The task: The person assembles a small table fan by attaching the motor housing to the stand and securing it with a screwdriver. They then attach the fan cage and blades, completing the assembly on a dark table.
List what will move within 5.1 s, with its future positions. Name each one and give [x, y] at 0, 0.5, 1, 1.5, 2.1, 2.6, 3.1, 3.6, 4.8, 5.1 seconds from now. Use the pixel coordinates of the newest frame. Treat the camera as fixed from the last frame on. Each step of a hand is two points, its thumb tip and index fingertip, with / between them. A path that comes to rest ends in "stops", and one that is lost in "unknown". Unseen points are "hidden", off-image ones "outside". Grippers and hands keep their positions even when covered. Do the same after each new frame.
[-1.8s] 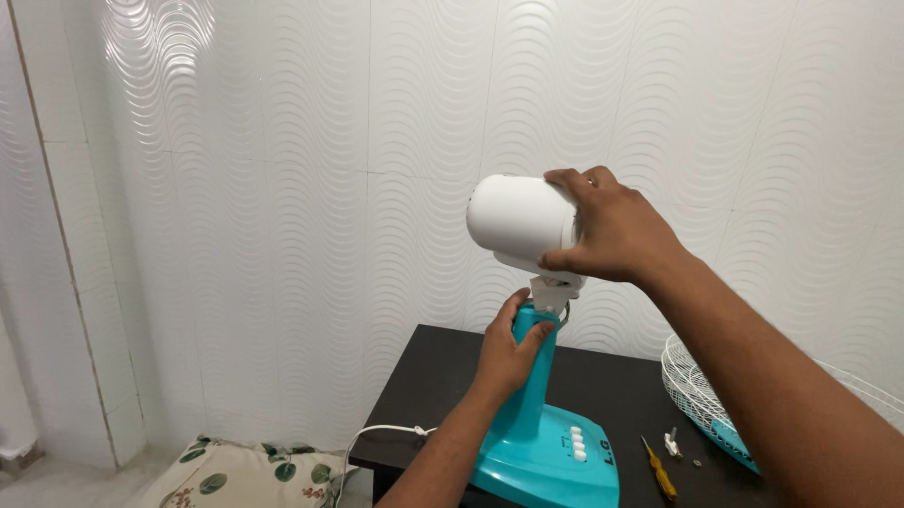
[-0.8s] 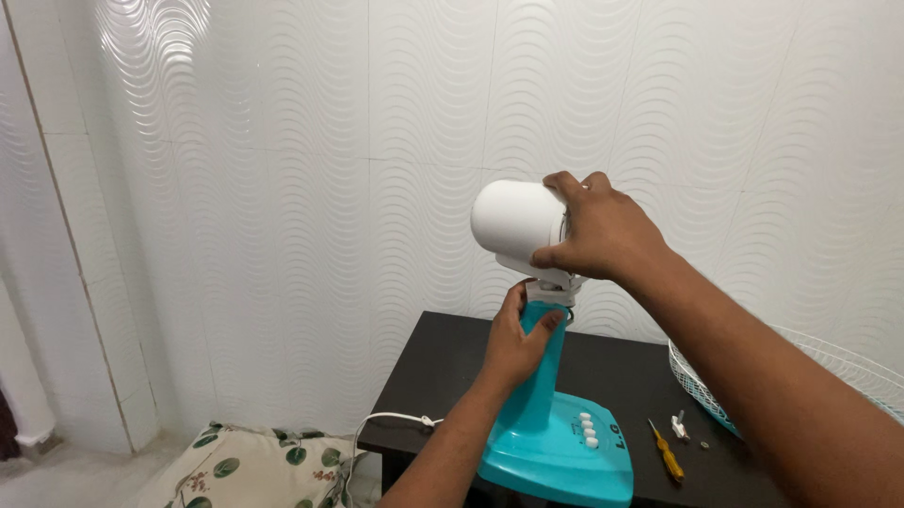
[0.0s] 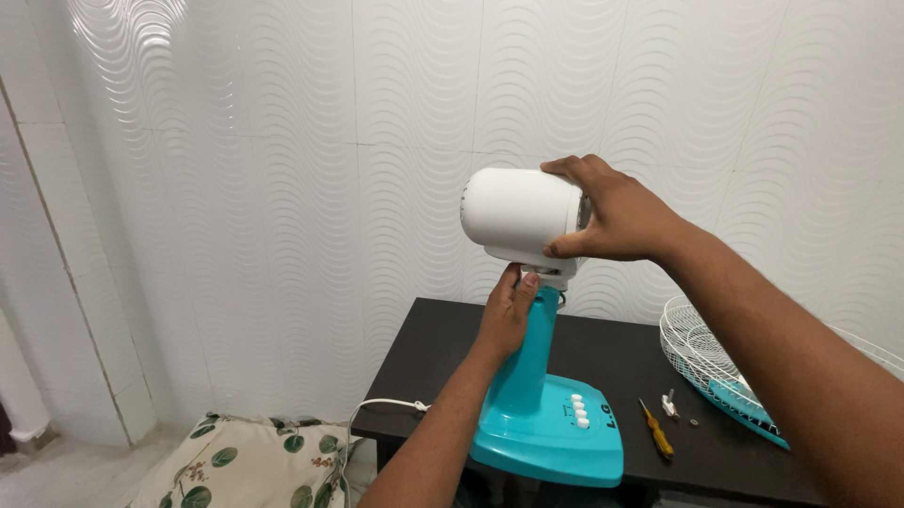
white fan motor housing: [523, 213] [526, 205] [540, 201] [572, 205] [518, 203] [511, 201] [515, 201] [541, 205] stops
turquoise fan stand: [527, 394] [529, 385] [524, 378] [517, 369] [522, 381] [518, 379] [519, 379] [523, 380] [524, 424] [500, 403]
left hand: [533, 274]/[538, 258] [535, 267]/[542, 258] [525, 263]/[533, 255] [518, 241]/[521, 239] [569, 260]/[516, 248] [551, 260]/[510, 246] [554, 256]/[514, 242] [556, 262]/[534, 241] [547, 251]/[519, 246] [543, 251]/[528, 245]
right hand: [559, 256]/[553, 169] [555, 253]/[560, 162] [572, 190]/[589, 145] [592, 206]/[609, 179] [563, 189]/[555, 159] [534, 200]/[558, 156] [538, 193]/[560, 153] [580, 250]/[584, 228] [479, 340]/[519, 316] [488, 378]/[516, 324]

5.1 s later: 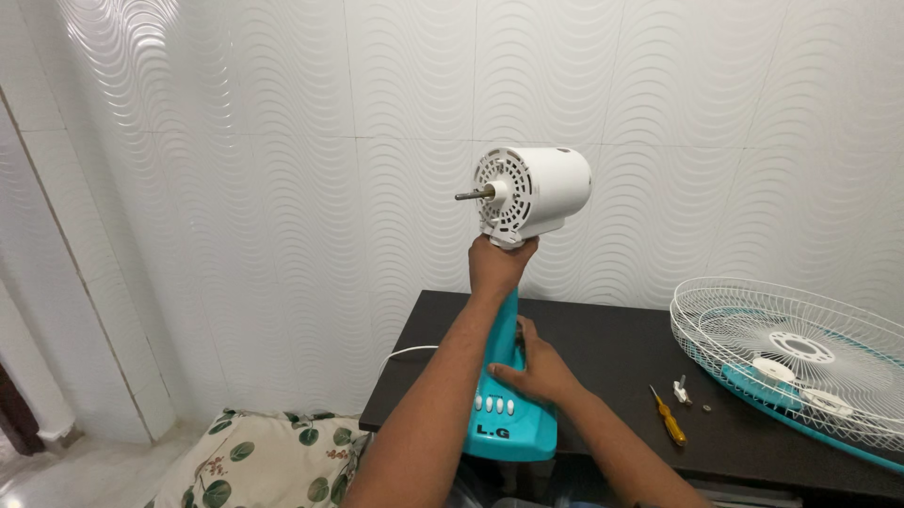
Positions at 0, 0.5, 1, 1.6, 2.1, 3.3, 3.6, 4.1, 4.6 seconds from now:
turquoise fan stand: [501, 392] [502, 366] [501, 356] [503, 356] [499, 354] [509, 358] stops
left hand: [539, 237]/[524, 231] [538, 249]/[541, 243] [525, 245]/[528, 242] [533, 250]/[532, 236] [515, 241]/[525, 237] [521, 236]/[527, 235] stops
right hand: [489, 368]/[516, 312] [489, 363]/[534, 323] [475, 429]/[516, 333] [466, 417]/[508, 335] [466, 416]/[506, 335] [709, 388]/[712, 377] [693, 405]/[700, 393] stops

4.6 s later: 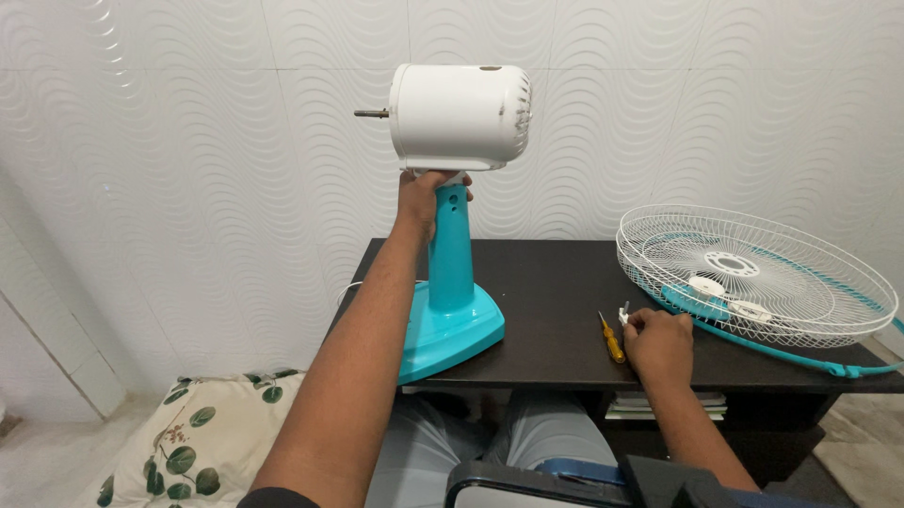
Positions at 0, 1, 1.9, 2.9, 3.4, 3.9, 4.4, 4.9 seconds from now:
metal bolt: hidden hidden hidden [633, 316] [511, 237] [455, 207] stops
left hand: [451, 170]/[460, 170] [451, 174]/[460, 175] [449, 178]/[461, 173] [450, 179]/[460, 178] [444, 178]/[460, 176] stops
right hand: [627, 328]/[631, 324] [630, 330]/[635, 329] [623, 335]/[635, 330] [636, 321]/[641, 318] [521, 245]/[520, 240] [467, 209]/[466, 208] [465, 210]/[465, 207] [468, 203]/[459, 201]

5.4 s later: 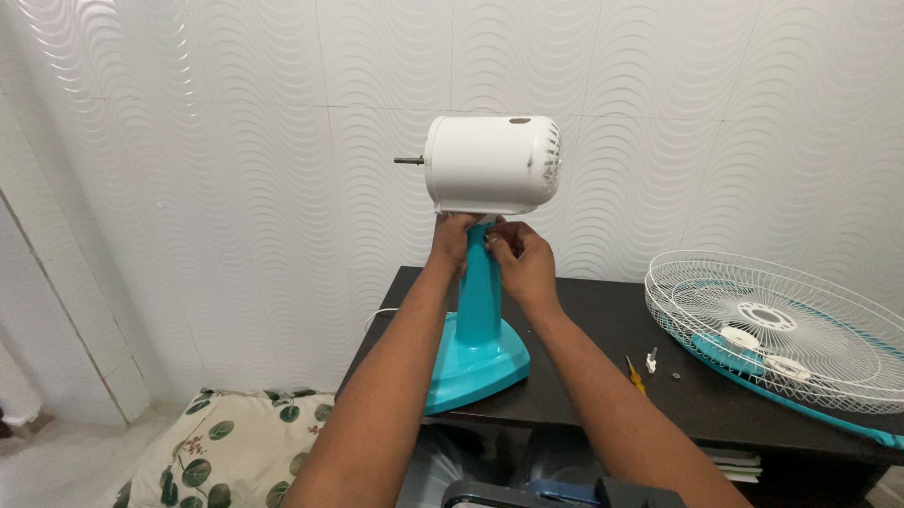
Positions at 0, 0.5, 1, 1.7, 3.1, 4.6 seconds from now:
white fan motor housing: [492, 164] [496, 161] [502, 164] [505, 164] [493, 161] [514, 164]
left hand: [481, 212]/[492, 211] [478, 212]/[495, 212] [478, 214]/[486, 205] [479, 219]/[487, 208] [484, 212]/[499, 213] [499, 212]/[517, 203]
right hand: [493, 235]/[496, 229] [493, 236]/[500, 229] [491, 244]/[509, 215] [494, 239]/[486, 233] [672, 379]/[679, 369] [474, 314]/[488, 307]

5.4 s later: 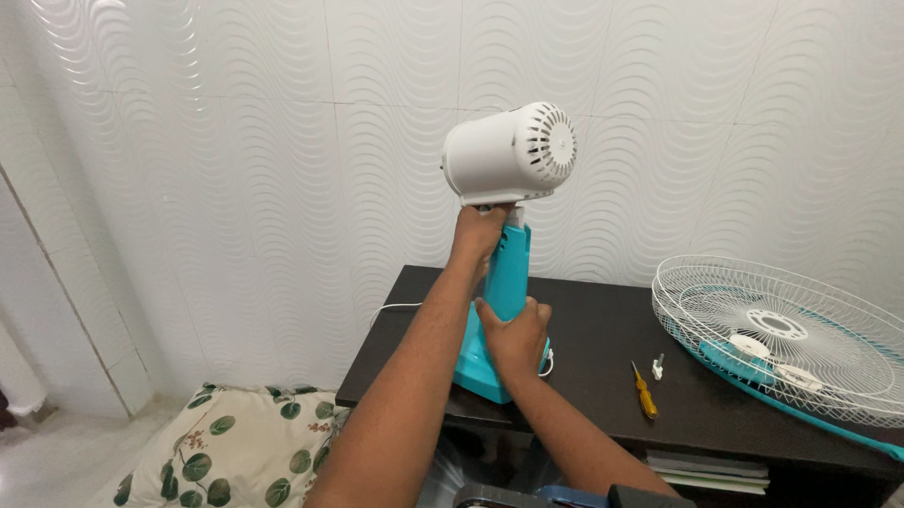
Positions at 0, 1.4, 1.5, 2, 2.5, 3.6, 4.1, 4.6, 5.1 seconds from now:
white fan motor housing: [507, 154] [544, 164] [530, 162] [496, 167] stops
turquoise fan stand: [499, 313] [465, 324] [477, 328] [490, 341] stops
small metal nut: hidden hidden hidden [536, 262] [517, 242] stops
left hand: [509, 206]/[509, 206] [526, 205]/[503, 215] [516, 210]/[497, 220] [511, 213]/[515, 214] [512, 215]/[516, 226] stops
right hand: [475, 303]/[518, 307] [507, 311]/[531, 307] [494, 323]/[532, 304] [540, 265]/[539, 255] [518, 247]/[519, 238] [515, 245]/[515, 248] stops

